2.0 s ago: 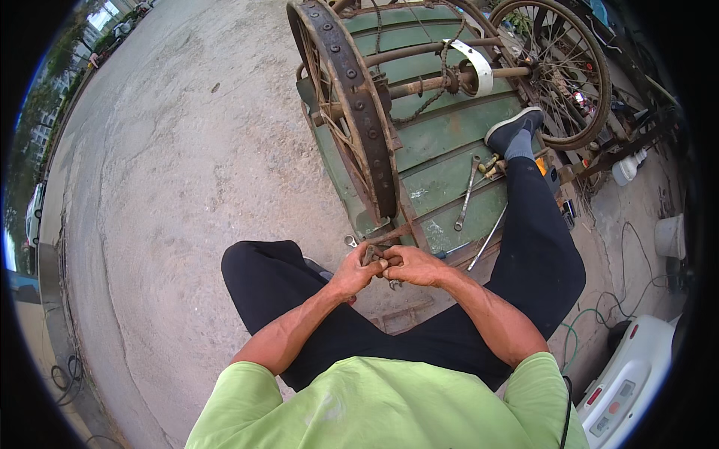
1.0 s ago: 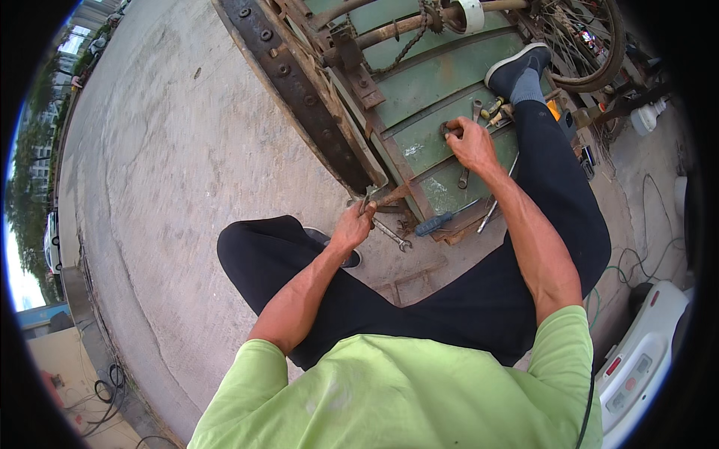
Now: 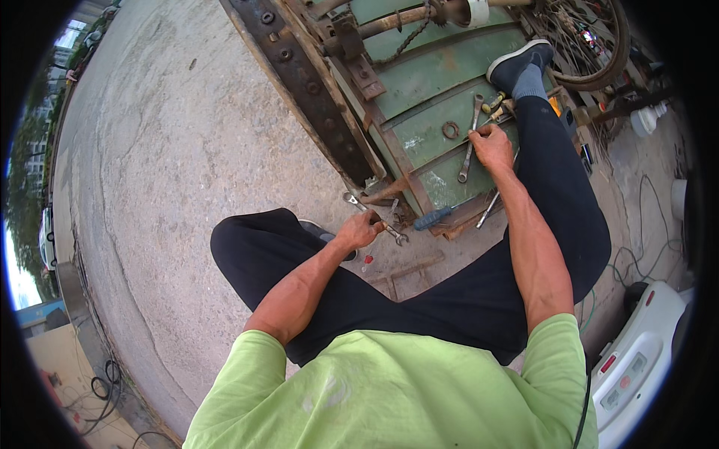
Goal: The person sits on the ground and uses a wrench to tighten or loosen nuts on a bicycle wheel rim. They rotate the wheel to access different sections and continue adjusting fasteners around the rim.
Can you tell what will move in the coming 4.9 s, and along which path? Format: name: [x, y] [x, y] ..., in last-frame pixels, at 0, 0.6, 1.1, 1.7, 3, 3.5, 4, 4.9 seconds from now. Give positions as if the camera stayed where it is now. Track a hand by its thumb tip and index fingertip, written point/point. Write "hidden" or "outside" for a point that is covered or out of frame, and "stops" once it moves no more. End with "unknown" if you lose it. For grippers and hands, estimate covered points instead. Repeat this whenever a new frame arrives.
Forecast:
blue-handled screwdriver: [443, 212] [443, 212] [409, 189] [434, 144] [426, 148] stops
left hand: [385, 225]/[376, 221] [420, 223]/[413, 223] [387, 219]/[388, 220] [409, 217]/[408, 220] [408, 217]/[405, 219] [409, 218]/[407, 219] [411, 218]/[409, 219] [405, 215]/[402, 217]
right hand: [472, 133]/[480, 134] [469, 131]/[481, 127] [425, 140]/[435, 145] [409, 148]/[401, 143] [400, 158]/[406, 152] stops

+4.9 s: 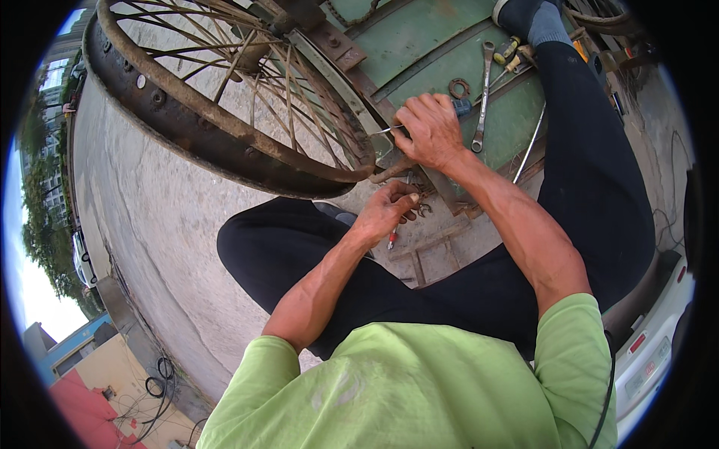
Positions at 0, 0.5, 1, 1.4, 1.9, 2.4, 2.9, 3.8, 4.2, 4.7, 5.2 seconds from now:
left hand: [417, 195]/[415, 196] [407, 191]/[407, 191] [372, 180]/[370, 180] [370, 182]/[357, 170] [368, 175]/[355, 165] [370, 177]/[355, 164] [364, 183]/[356, 172] [366, 188]/[356, 176] [355, 194]/[340, 182] [368, 185]/[361, 176] [365, 189]/[352, 177]

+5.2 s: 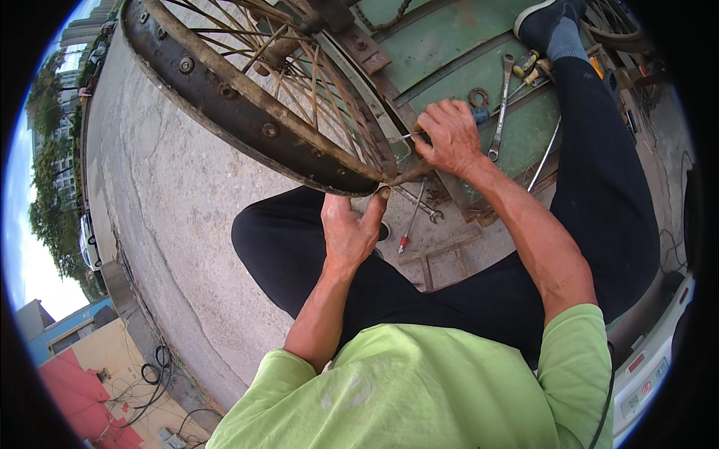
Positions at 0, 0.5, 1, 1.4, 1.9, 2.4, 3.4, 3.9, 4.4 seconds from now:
left hand: [384, 189]/[371, 177] [382, 189]/[373, 181] [387, 187]/[380, 176] [383, 188]/[374, 177] [384, 182]/[382, 173] [385, 176]/[384, 167] [383, 192]/[364, 171] [365, 186]/[348, 172] [378, 183]/[371, 173]

